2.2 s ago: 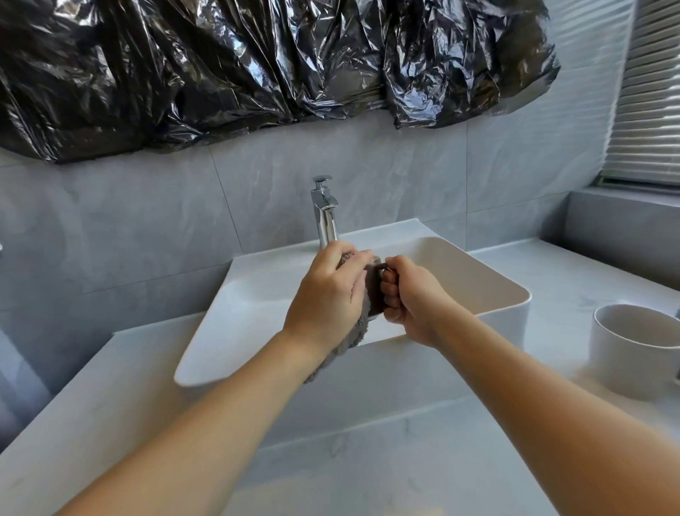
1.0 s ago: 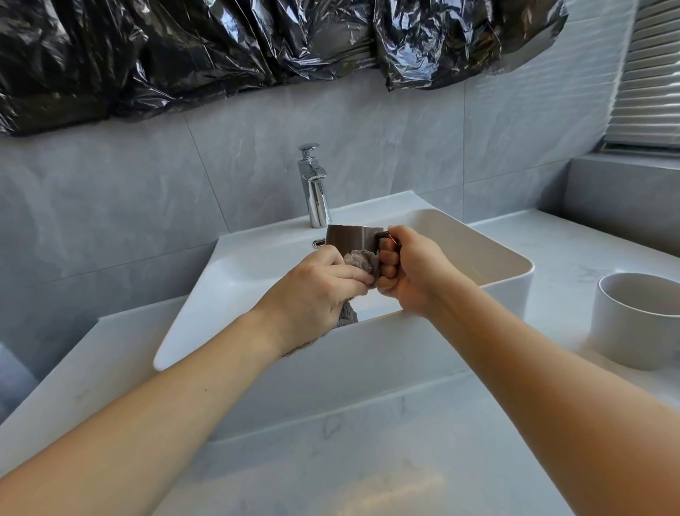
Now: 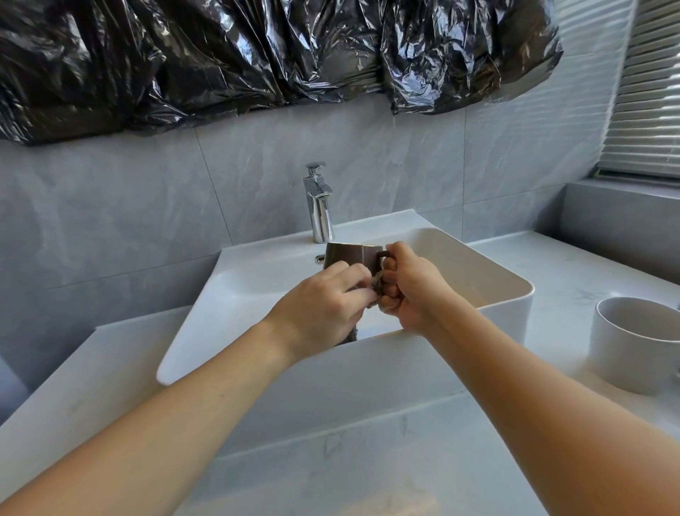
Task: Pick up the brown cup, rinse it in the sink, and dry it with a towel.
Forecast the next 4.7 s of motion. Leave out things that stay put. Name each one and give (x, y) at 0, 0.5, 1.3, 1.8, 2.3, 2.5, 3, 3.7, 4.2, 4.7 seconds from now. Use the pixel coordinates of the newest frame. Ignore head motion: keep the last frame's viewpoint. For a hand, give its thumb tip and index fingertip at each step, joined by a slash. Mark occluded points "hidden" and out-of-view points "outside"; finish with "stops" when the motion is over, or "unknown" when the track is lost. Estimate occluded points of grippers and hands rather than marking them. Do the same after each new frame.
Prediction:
brown cup: (353, 261) (361, 266) (354, 260) (356, 278) (358, 280) (349, 279) (351, 282) (355, 271) (353, 284) (368, 272)
gray fluffy towel: (348, 333) (330, 330) (310, 326) (293, 326) (294, 333) (301, 337) (293, 331) (311, 340) (297, 349) (310, 341)
left hand: (358, 296)/(364, 299) (351, 282)/(356, 283) (330, 271)/(338, 272) (325, 244)/(335, 245) (317, 263)/(324, 261) (309, 287)/(314, 286) (301, 261)/(304, 259) (305, 310)/(310, 312) (353, 327)/(341, 235) (346, 318)/(344, 234)
right hand: (385, 256)/(399, 268) (384, 253)/(404, 265) (380, 253)/(407, 266) (378, 251)/(404, 264) (381, 252)/(406, 266) (378, 254)/(403, 266) (378, 252)/(403, 266) (387, 250)/(414, 262) (373, 258)/(401, 267) (389, 248)/(417, 258)

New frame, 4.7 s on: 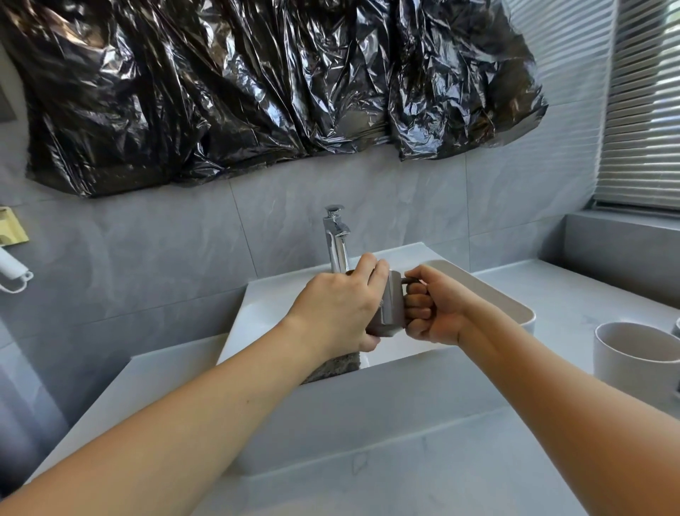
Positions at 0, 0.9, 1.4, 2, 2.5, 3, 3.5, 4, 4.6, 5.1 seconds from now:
brown cup: (387, 303) (369, 299) (378, 284) (392, 295) (404, 305) (406, 307) (394, 285) (400, 297) (391, 292) (388, 293)
gray fluffy towel: (338, 365) (315, 350) (323, 334) (350, 334) (382, 349) (387, 351) (387, 357) (369, 346) (364, 355) (364, 356)
left hand: (369, 344)/(365, 270) (368, 329)/(375, 258) (360, 292)/(384, 245) (362, 263)/(352, 261) (387, 291)/(398, 276) (394, 303)/(397, 307) (393, 321)/(400, 325) (390, 283)/(400, 272) (372, 310)/(381, 304) (372, 312)/(381, 300)
right hand: (404, 282)/(429, 291) (399, 317)/(404, 306) (397, 295)/(411, 296) (418, 289)/(429, 294) (415, 291)/(421, 298) (418, 296)/(419, 300) (421, 290)/(427, 296) (419, 290)/(431, 294) (424, 289)/(437, 293) (419, 295)/(436, 294)

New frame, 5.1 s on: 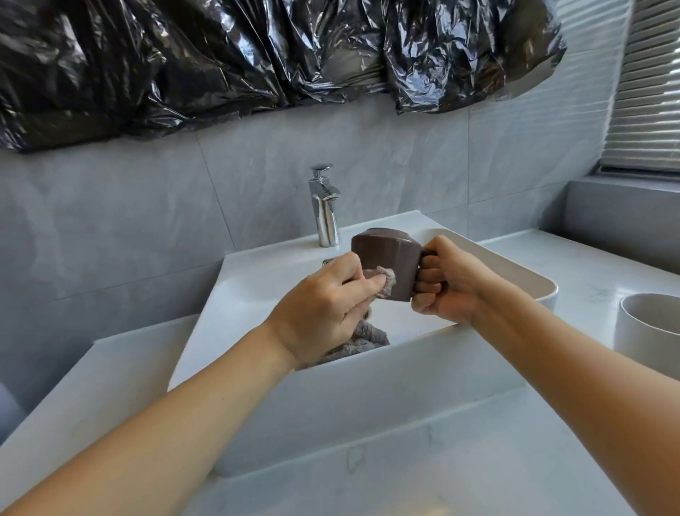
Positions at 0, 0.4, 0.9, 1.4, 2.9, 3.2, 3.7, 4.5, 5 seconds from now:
brown cup: (386, 263) (391, 278) (382, 269) (392, 267) (396, 247) (379, 264) (395, 272) (388, 267) (392, 256)
gray fluffy towel: (359, 337) (351, 329) (372, 337) (337, 330) (339, 319) (313, 328) (351, 332) (343, 308) (354, 325)
left hand: (369, 286)/(380, 271) (368, 244)/(375, 231) (369, 290)/(383, 274) (347, 221)/(362, 212) (323, 262)/(337, 245) (335, 247)/(348, 247) (390, 261)/(400, 255) (358, 230)/(361, 241) (366, 264)/(369, 260)
right hand: (422, 265)/(443, 263) (417, 264)/(439, 265) (418, 265)/(441, 262) (420, 263)/(447, 263) (434, 245)/(454, 257) (404, 255)/(418, 277) (410, 258)/(434, 271) (404, 259)/(426, 276) (419, 249)/(435, 273)

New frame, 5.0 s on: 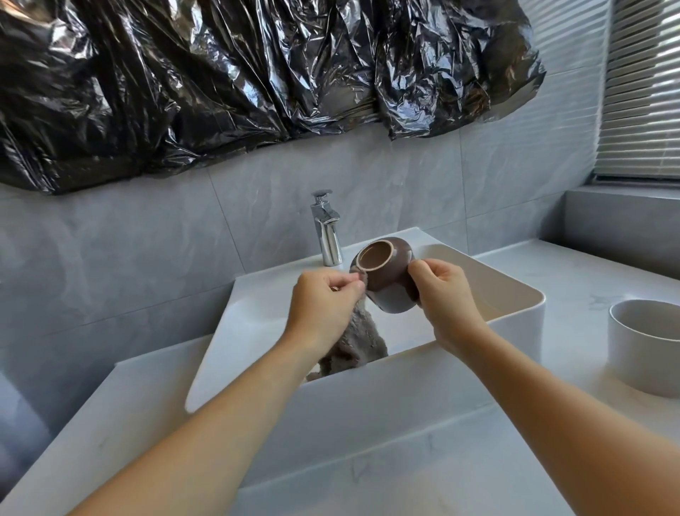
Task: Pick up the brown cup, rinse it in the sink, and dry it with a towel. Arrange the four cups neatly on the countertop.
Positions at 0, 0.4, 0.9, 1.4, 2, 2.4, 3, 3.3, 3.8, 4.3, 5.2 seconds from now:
brown cup: (386, 275) (387, 275) (389, 280) (392, 259) (382, 268) (501, 406) (650, 401) (635, 399) (623, 398) (650, 408) (647, 390)
gray fluffy towel: (354, 340) (345, 328) (350, 333) (318, 308) (325, 499) outside stops
left hand: (362, 283)/(365, 279) (356, 242)/(360, 238) (368, 255)/(376, 257) (306, 222)/(315, 227) (290, 326)/(298, 330) (405, 362)/(427, 361) (617, 368)/(612, 392) (601, 370)/(597, 389) (569, 357)/(603, 384) (604, 393)/(608, 387) outside
right hand: (410, 268)/(425, 289) (407, 274)/(420, 289) (407, 279)/(419, 295) (415, 259)/(430, 277) (418, 256)/(443, 296) (533, 448)/(569, 459) outside outside outside outside outside

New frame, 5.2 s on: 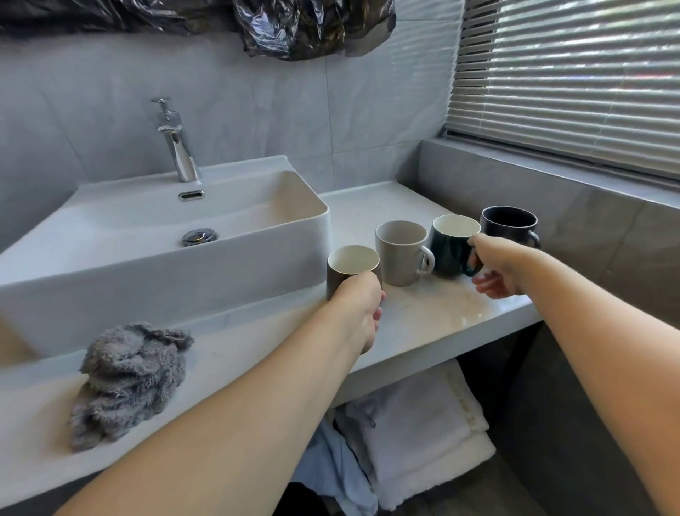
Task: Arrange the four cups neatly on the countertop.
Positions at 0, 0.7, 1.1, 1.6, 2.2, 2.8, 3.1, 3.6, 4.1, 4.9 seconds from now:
brown cup: (353, 270) (353, 184) (337, 137) (320, 102) (318, 168) (309, 179) (308, 182) stops
dark green mug: (454, 245) (473, 171) (406, 140) (376, 125) (350, 176) (339, 186) stops
left hand: (371, 291)/(381, 290) (348, 201)/(359, 208) (332, 146)/(339, 151) (322, 108)/(329, 109) (324, 176)/(329, 174) (314, 186)/(321, 185) (312, 188)/(319, 188) (312, 184)/(318, 196) (359, 162)/(357, 162) (436, 252)/(435, 266)
right hand: (472, 249)/(470, 268) (510, 162)/(506, 193) (422, 133)/(418, 148) (389, 108)/(389, 111) (361, 169)/(362, 174) (351, 179)/(349, 187) (349, 178)/(347, 189) (352, 170)/(356, 185) (453, 132)/(453, 142) (526, 236)/(525, 245)

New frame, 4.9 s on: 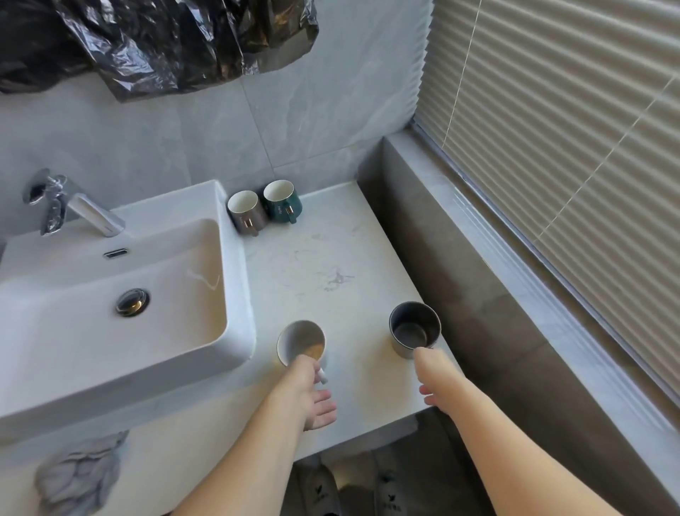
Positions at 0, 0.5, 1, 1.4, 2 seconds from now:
light gray mug: (302, 346) (294, 329) (305, 240) (316, 197) (312, 193)
black mug: (414, 329) (385, 305) (373, 230) (361, 196) (347, 191)
left hand: (325, 379)/(331, 379) (309, 350)/(315, 352) (304, 256)/(311, 262) (315, 210)/(320, 214) (317, 207)/(322, 210)
right hand: (422, 356)/(421, 361) (391, 323)/(383, 337) (375, 240)/(369, 249) (363, 206)/(361, 207) (352, 196)/(348, 204)

